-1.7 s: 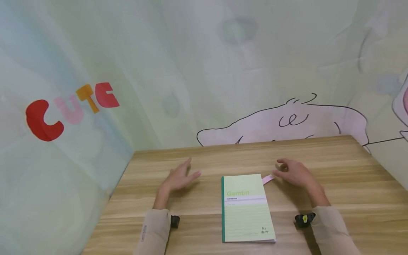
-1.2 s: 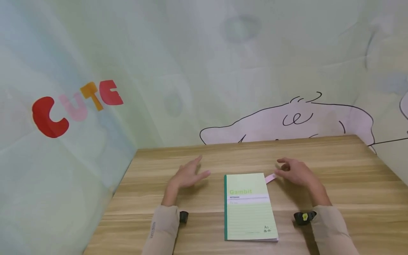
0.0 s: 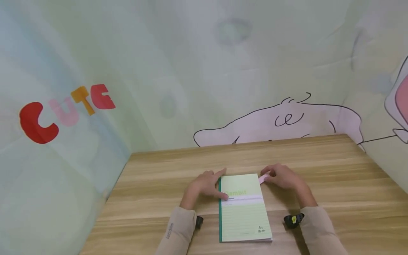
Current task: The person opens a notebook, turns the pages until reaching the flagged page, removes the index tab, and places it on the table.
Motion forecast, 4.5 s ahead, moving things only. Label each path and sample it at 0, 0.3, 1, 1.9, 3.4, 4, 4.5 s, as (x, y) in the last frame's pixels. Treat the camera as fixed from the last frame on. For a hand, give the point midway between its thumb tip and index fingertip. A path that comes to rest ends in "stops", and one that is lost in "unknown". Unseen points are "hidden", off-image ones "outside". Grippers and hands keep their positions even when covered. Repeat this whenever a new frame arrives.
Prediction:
green-covered notebook: (244, 206) (244, 207) (242, 200) (240, 196) stops
left hand: (220, 181) (223, 183) (222, 179) (221, 176) (224, 178) (240, 190) (240, 190)
right hand: (253, 176) (252, 177) (253, 171) (252, 167) (243, 174) (242, 179) (243, 178)

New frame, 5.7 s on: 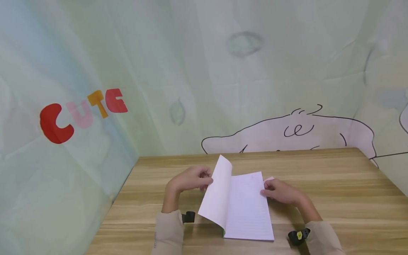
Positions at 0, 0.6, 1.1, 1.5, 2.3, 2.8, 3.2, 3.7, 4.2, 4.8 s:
green-covered notebook: (238, 204) (229, 204) stops
left hand: (202, 181) (191, 173) (187, 183) (186, 191) (195, 195) (216, 180) (234, 182) (238, 185) (232, 187) (216, 177)

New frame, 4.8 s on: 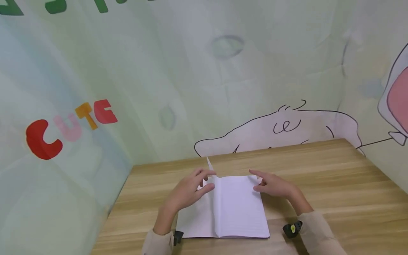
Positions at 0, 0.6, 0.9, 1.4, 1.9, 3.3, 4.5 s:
left hand: (208, 178) (189, 181) (185, 183) (182, 192) (182, 203) stops
right hand: (242, 178) (243, 189) (244, 191) (243, 192) (242, 194) (241, 183) (230, 183)

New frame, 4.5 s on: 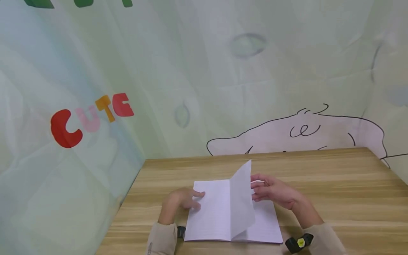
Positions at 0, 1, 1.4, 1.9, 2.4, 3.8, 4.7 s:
left hand: (195, 199) (204, 172) (201, 173) (198, 178) (194, 179) (191, 193) (190, 197)
right hand: (243, 185) (225, 210) (227, 215) (233, 204) (241, 193) (253, 196) (251, 201)

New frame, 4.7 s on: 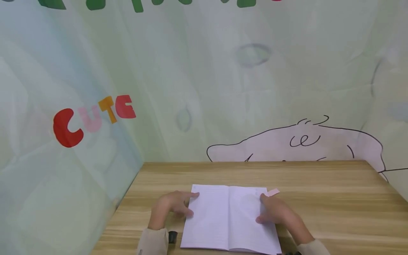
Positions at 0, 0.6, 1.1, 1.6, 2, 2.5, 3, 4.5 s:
left hand: (189, 203) (185, 208) (186, 207) (186, 208) (186, 208) (185, 206) (186, 205) (208, 184)
right hand: (250, 208) (256, 200) (258, 206) (260, 204) (258, 200) (246, 196) (238, 195) (220, 210)

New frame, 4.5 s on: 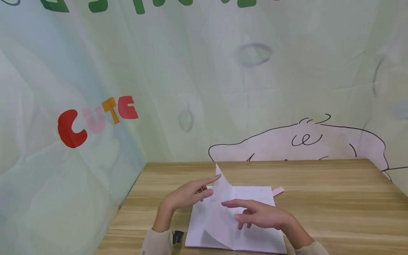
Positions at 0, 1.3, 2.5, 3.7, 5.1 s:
left hand: (210, 183) (201, 206) (195, 212) stops
right hand: (222, 209) (240, 214) (255, 200) (254, 206) (251, 203)

